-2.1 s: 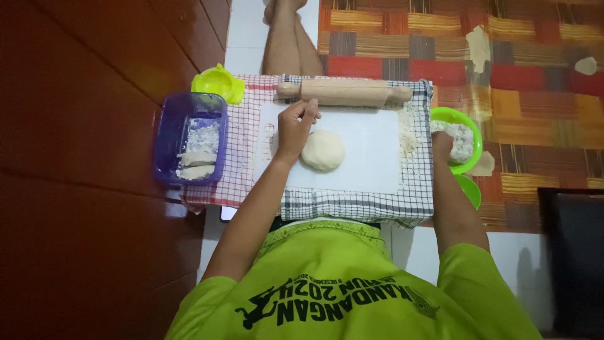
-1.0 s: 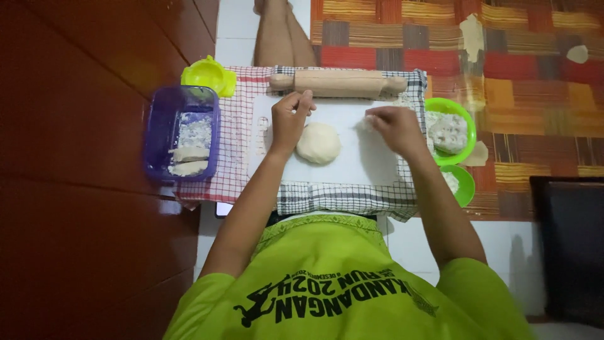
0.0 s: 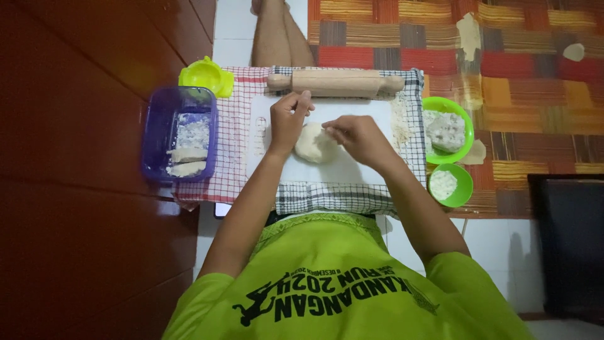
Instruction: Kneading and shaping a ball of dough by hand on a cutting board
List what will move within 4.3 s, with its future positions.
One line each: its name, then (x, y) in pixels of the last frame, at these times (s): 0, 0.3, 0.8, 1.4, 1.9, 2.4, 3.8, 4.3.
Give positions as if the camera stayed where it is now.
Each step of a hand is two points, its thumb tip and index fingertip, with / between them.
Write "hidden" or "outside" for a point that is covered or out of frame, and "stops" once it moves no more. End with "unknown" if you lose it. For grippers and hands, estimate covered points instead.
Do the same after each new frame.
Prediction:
ball of pale dough: (315, 143) (315, 143) (315, 143) (315, 143) (313, 145) (314, 146) (315, 147) (325, 132)
right hand: (336, 131)/(330, 126) (324, 150)/(315, 137) (319, 163)/(318, 143) (314, 159)/(315, 141) (308, 144)/(315, 124) (310, 153)/(311, 128) (313, 154)/(316, 140) (329, 130)/(335, 118)

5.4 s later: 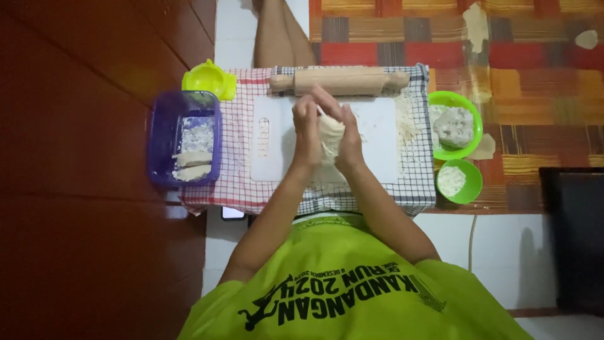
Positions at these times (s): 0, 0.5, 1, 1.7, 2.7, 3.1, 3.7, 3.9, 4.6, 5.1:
ball of pale dough: (329, 135) (370, 117) (390, 123) (390, 122) (390, 123) (393, 122) (389, 123) (390, 123) (393, 124) (394, 127)
left hand: (311, 100)/(324, 105) (284, 114)/(300, 114) (346, 163)/(311, 133) (341, 162)/(326, 108) (332, 188)/(332, 183) (334, 167)/(330, 163) (352, 148)/(329, 115) (363, 142)/(327, 116) (368, 139)/(373, 112) (365, 132)/(373, 114)
right hand: (351, 99)/(325, 86) (408, 86)/(375, 107) (405, 96)/(392, 100) (417, 97)/(393, 106) (413, 96)/(391, 106) (414, 96)/(391, 107) (414, 99)/(390, 107) (414, 98)/(391, 106) (415, 101)/(393, 107) (421, 103)/(395, 113)

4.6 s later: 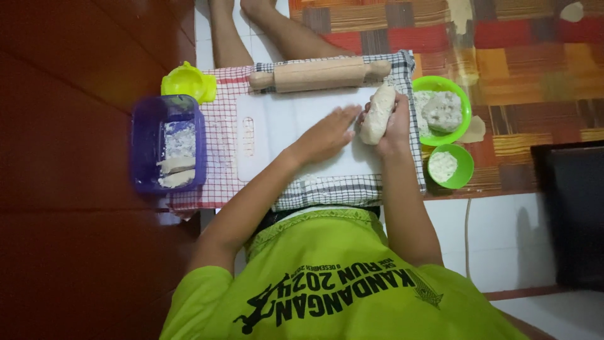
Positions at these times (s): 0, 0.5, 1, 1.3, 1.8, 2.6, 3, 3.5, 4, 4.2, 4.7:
ball of pale dough: (377, 114) (378, 117) (304, 123) (314, 137) (333, 138) (321, 132) (312, 132) (312, 137) (310, 138) (309, 137) (310, 147)
left hand: (353, 131)/(356, 104) (347, 124)/(355, 106) (273, 111)/(297, 107) (302, 123)/(307, 131) (309, 115)/(320, 140) (318, 150)/(303, 128) (306, 134)/(297, 122) (314, 134)/(310, 116) (315, 144)/(314, 109) (313, 138)/(308, 106) (301, 131)/(318, 124)
right hand: (397, 89)/(376, 97) (403, 90)/(378, 103) (301, 128)/(311, 104) (317, 106)/(312, 120) (349, 94)/(334, 122) (365, 112)/(329, 120) (307, 138)/(310, 110) (315, 137)/(317, 109) (320, 140)/(307, 134) (311, 141)/(307, 136) (316, 134)/(301, 129)

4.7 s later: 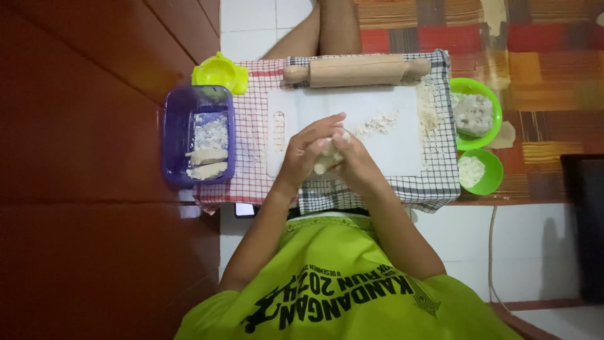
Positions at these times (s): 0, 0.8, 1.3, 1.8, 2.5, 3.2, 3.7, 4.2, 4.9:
ball of pale dough: (329, 152) (330, 136) (328, 135) (349, 132) (326, 138) (334, 146) stops
left hand: (322, 136)/(339, 130) (321, 131)/(321, 113) (319, 129)/(318, 111) (359, 169)/(338, 113) (327, 138)/(317, 119) (333, 137)/(334, 117) (320, 126)/(325, 121) (329, 142)/(330, 136) (338, 160)/(319, 111)
right hand: (337, 139)/(321, 133) (338, 136)/(336, 110) (323, 150)/(332, 112) (333, 141)/(338, 122) (330, 156)/(333, 107) (321, 164)/(328, 124) (322, 155)/(327, 126) (326, 164)/(331, 127) (330, 152)/(323, 139)

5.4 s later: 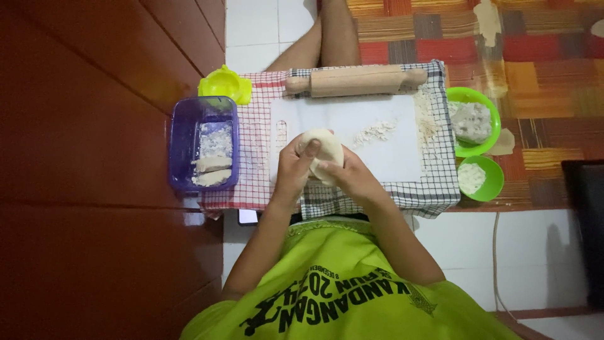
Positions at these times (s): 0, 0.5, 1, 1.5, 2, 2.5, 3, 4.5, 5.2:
ball of pale dough: (323, 153) (326, 156) (332, 154) (328, 152) (327, 145) (329, 144) (333, 144) (306, 146) (325, 136)
left hand: (319, 139)/(322, 129) (331, 161)/(324, 130) (324, 181)/(334, 129) (316, 153)/(327, 128) (332, 160)/(306, 127) (326, 148)/(317, 124) (333, 158)/(318, 123) (277, 129)/(312, 122) (302, 123)/(327, 117)
right hand: (322, 163)/(315, 151) (350, 139)/(319, 144) (331, 151)/(331, 137) (320, 159)/(343, 119) (344, 150)/(345, 120) (327, 153)/(339, 123) (328, 150)/(337, 123) (379, 127)/(383, 111) (371, 127)/(371, 127)

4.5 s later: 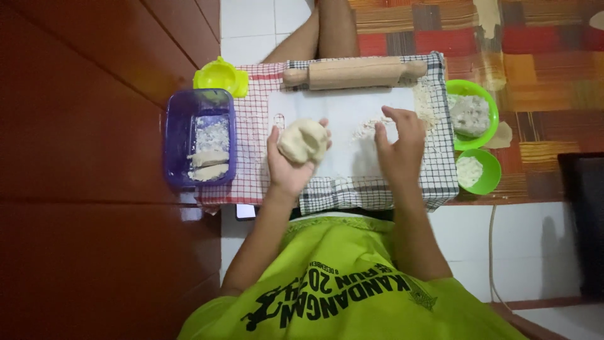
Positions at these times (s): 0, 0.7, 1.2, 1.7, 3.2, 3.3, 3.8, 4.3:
ball of pale dough: (303, 142) (322, 131) (321, 136) (322, 132) (324, 133) (324, 133) (325, 131) (320, 134)
left hand: (273, 125)/(309, 118) (298, 118)/(324, 112) (300, 120)/(327, 118) (299, 120)/(323, 116) (325, 128)/(306, 113) (319, 125)/(308, 115) (325, 128)/(313, 110) (291, 123)/(304, 108)
right hand: (376, 122)/(380, 105) (368, 122)/(368, 122) (325, 124)/(324, 125) (317, 133)/(333, 109) (326, 129)/(330, 117) (330, 126)/(331, 117) (327, 133)/(332, 116) (344, 123)/(328, 114)

